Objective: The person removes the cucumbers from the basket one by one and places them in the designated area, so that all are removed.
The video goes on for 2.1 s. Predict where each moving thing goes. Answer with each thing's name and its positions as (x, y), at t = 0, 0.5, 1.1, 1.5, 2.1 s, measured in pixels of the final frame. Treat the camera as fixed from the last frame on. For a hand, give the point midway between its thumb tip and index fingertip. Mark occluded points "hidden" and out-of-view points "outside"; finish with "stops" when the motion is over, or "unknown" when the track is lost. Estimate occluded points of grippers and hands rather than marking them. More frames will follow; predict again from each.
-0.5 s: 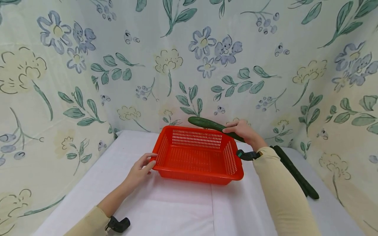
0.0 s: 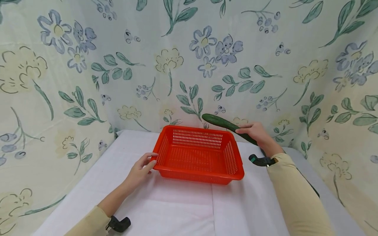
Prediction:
long dark green cucumber: (232, 127) (246, 128) (261, 138) (264, 148) (265, 158)
right hand: (240, 129) (257, 133) (270, 143) (272, 155) (271, 163)

